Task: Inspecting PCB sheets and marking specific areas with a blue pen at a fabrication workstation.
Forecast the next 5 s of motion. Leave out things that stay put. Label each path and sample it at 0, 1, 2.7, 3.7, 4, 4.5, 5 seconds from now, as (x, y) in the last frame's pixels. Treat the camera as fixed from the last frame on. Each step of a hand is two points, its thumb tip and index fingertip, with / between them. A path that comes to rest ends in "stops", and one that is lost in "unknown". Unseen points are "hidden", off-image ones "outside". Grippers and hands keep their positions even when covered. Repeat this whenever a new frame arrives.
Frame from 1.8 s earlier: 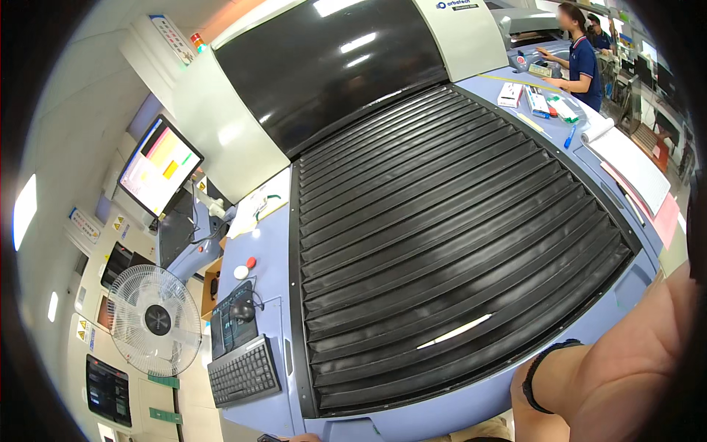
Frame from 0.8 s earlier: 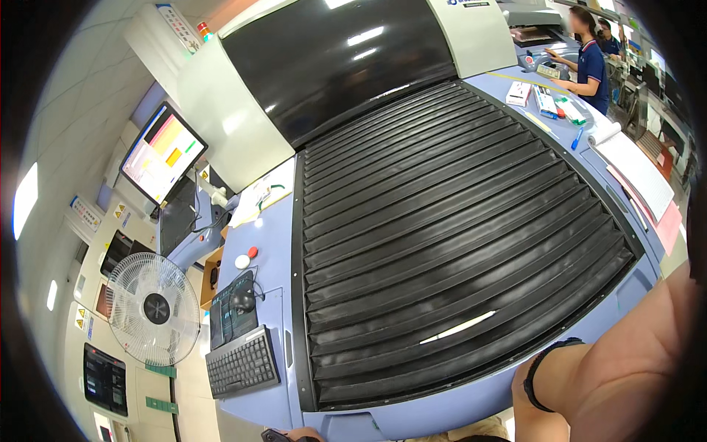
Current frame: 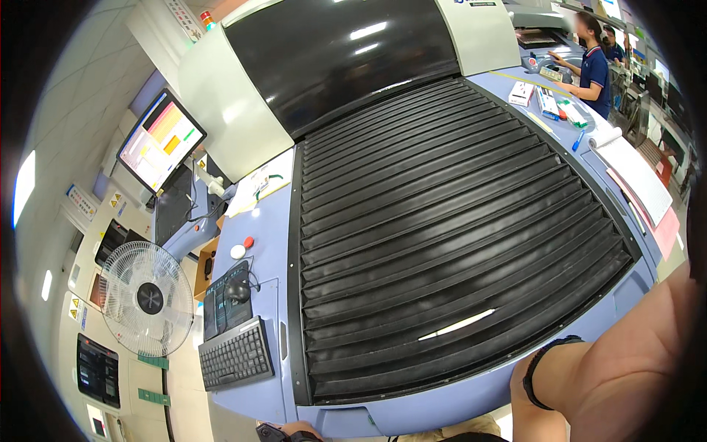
copper-patterned PCB sheet: (356, 122) (356, 122) (356, 122) (423, 181) (445, 88) (413, 203) (400, 225)
white pen with blue cap: hidden hidden outside (478, 227) (507, 148) (452, 259) (438, 287)
left hand: outside outside/(315, 440) (329, 291)/(320, 280) (315, 291)/(294, 271) (345, 295)/(318, 269) (358, 295)/(333, 274) (344, 310)/(323, 296)

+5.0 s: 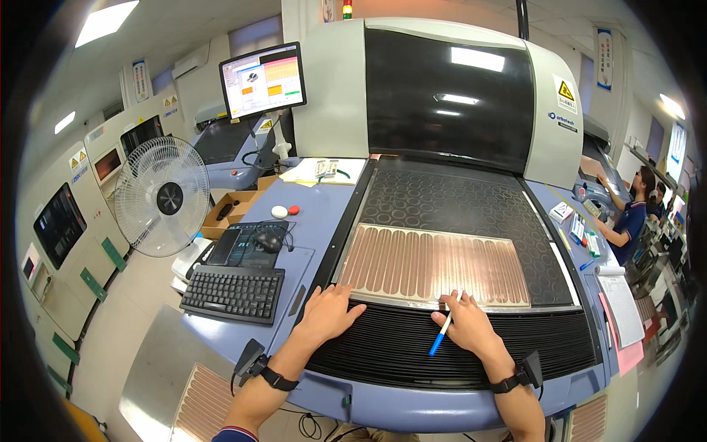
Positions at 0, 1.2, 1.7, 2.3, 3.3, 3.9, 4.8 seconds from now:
copper-patterned PCB sheet: (435, 266) (426, 239) stops
white pen with blue cap: (445, 326) (455, 320) (457, 337) (456, 338) (446, 324) (441, 339) (464, 336)
left hand: (361, 308)/(347, 288) (397, 323)/(400, 310) (402, 343)/(411, 332) (382, 408)/(426, 361) (419, 434)/(430, 431) (419, 332)/(418, 328) (436, 326)/(431, 321)
right hand: (435, 316)/(446, 300) (441, 304)/(448, 287) (436, 316)/(442, 299) (435, 313)/(439, 299) (436, 305)/(440, 298) (422, 325)/(424, 310) (443, 317)/(442, 310)

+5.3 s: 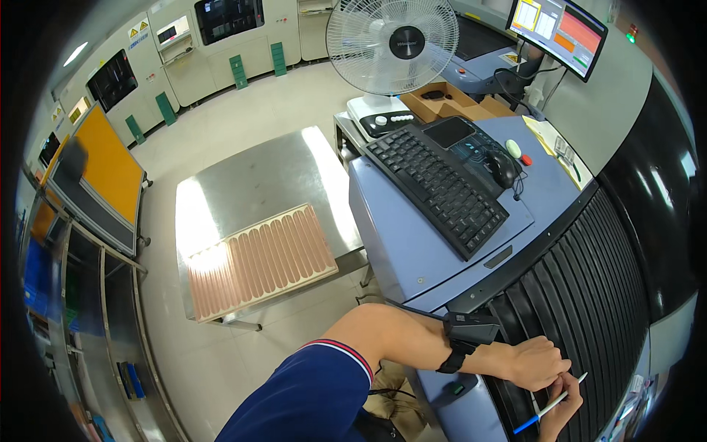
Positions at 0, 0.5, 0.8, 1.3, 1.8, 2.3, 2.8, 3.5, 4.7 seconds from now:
copper-patterned PCB sheet: hidden hidden hidden hidden hidden (640, 339) (640, 339) (597, 339) (486, 321)
white pen with blue cap: (550, 406) (548, 406) (539, 401) (532, 384) (534, 376) (545, 355) (572, 360) (571, 357) outside
left hand: (550, 377)/(545, 371) (545, 380)/(548, 371) (539, 381)/(545, 370) (530, 354)/(531, 351) (535, 355)/(539, 348) (541, 346)/(544, 339) unknown
right hand: (561, 377)/(559, 376) (558, 376)/(558, 375) (544, 377)/(549, 371) (541, 368)/(546, 365) (542, 364)/(546, 363) (541, 355)/(547, 349) (578, 354)/(581, 356) (573, 352)/(581, 357) (520, 433)/(519, 430)

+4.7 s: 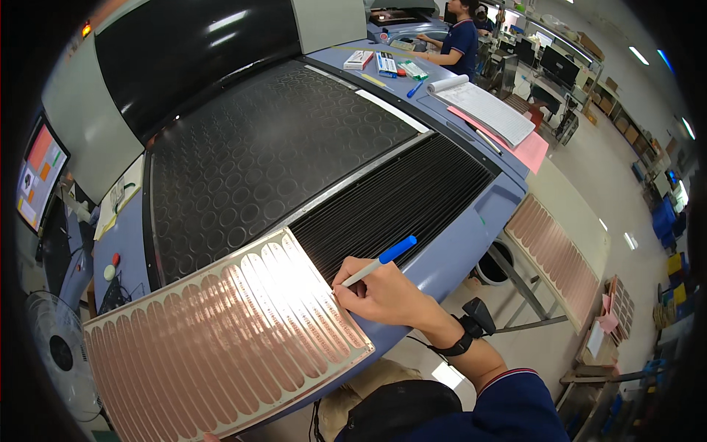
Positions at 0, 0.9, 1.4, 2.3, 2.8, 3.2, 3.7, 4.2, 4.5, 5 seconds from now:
copper-patterned PCB sheet: (226, 343) (211, 349) outside outside outside outside stops
copper-patterned PCB sheet: (555, 257) (555, 257) (555, 257) (555, 257) (555, 257) (555, 257) (563, 245) (619, 142) (499, 96) (433, 102)
white pen with blue cap: (373, 264) (403, 253) (420, 239) (423, 225) (438, 218) (512, 271) (546, 299) (611, 274) (583, 263) (405, 331)
left hand: (201, 431)/(190, 424) (208, 438)/(180, 421) outside outside outside outside (229, 424)/(215, 417) (217, 422)/(203, 415) (212, 435)/(198, 413) (218, 432)/(197, 417)
right hand: (340, 294)/(339, 291) (360, 287)/(364, 288) (382, 260)/(389, 259) (386, 241)/(393, 247) (409, 230)/(407, 229) (560, 208)/(559, 200) (558, 291)/(561, 279) (606, 219)/(599, 231) (560, 203)/(548, 197) (353, 262)/(325, 252)

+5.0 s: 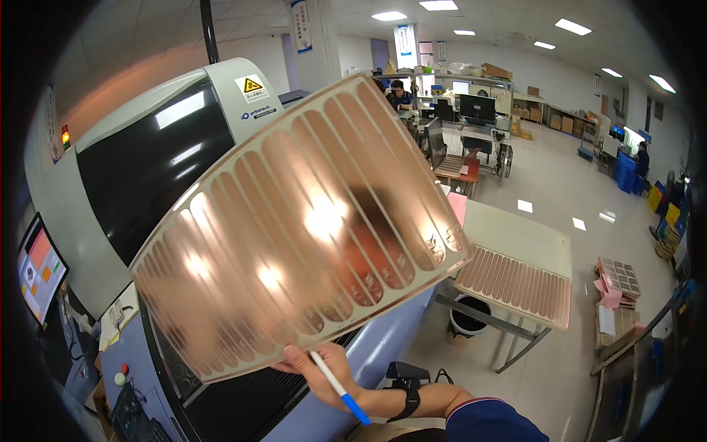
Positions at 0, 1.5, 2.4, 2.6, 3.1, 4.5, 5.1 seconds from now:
copper-patterned PCB sheet: (304, 238) (175, 301) (220, 319) (225, 317) (496, 283) stops
white pen with blue cap: (339, 388) (198, 269) (245, 376) (242, 376) (224, 395) (225, 403) (226, 404)
right hand: (286, 347)/(272, 345) (195, 268)/(188, 253) (235, 379)/(234, 355) (233, 377)/(234, 354) (212, 388)/(212, 379) (224, 395)/(221, 390) (226, 393)/(221, 389)

